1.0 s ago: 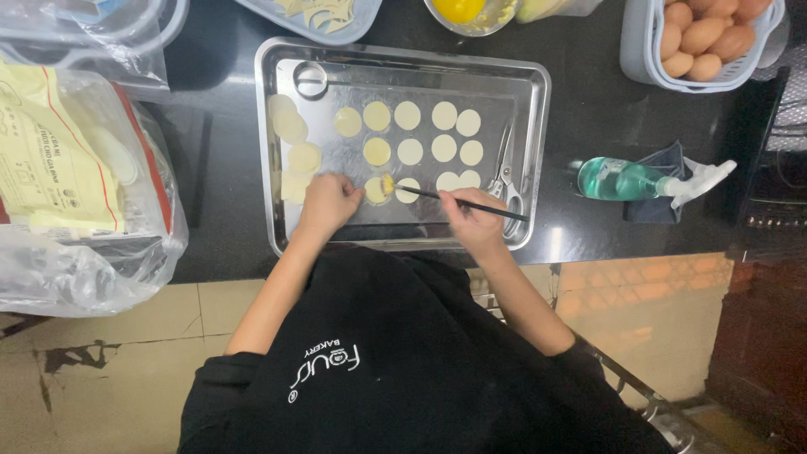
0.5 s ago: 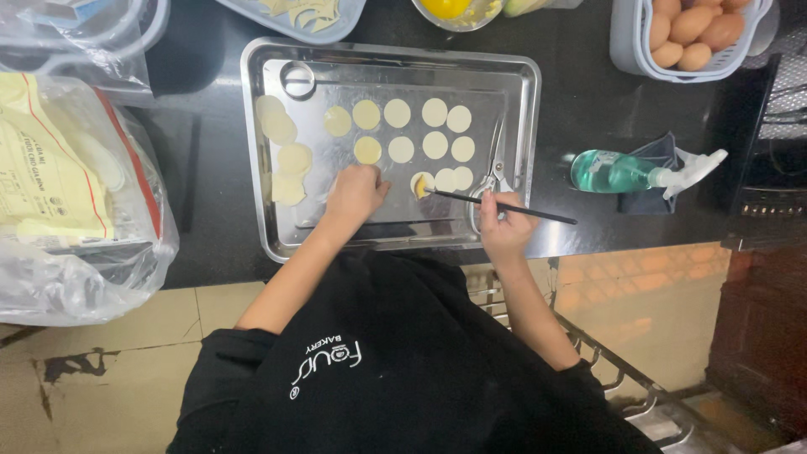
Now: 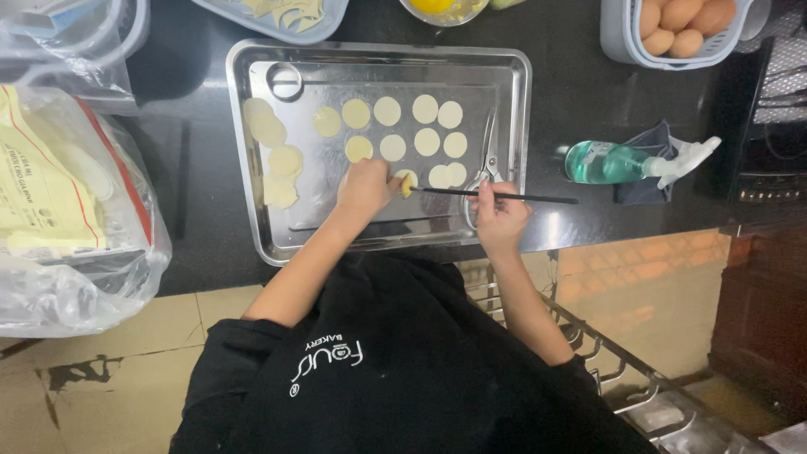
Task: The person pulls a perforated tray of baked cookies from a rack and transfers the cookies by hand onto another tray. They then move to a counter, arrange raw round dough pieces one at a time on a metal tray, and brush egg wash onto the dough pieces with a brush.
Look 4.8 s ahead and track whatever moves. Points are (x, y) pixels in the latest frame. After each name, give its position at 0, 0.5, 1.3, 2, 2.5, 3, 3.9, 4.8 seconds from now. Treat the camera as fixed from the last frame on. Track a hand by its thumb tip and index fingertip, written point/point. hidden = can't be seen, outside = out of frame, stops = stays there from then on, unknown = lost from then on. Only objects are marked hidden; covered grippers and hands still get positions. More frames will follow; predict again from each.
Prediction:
black-handled pastry brush: (489, 194) (479, 215) (485, 202) outside (485, 120) (468, 132) (522, 6) (480, 178)
left hand: (399, 182)/(385, 183) (382, 183)/(368, 186) (380, 184)/(366, 188) (376, 161)/(366, 166) (379, 109)/(367, 110) (369, 114)/(361, 111) (366, 121)/(354, 124) (379, 146)/(368, 146)
right hand: (487, 183)/(486, 191) (472, 207)/(469, 205) (472, 188)/(471, 193) outside (475, 113)/(477, 115) (452, 125)/(456, 126) (518, 3)/outside (462, 171)/(461, 165)

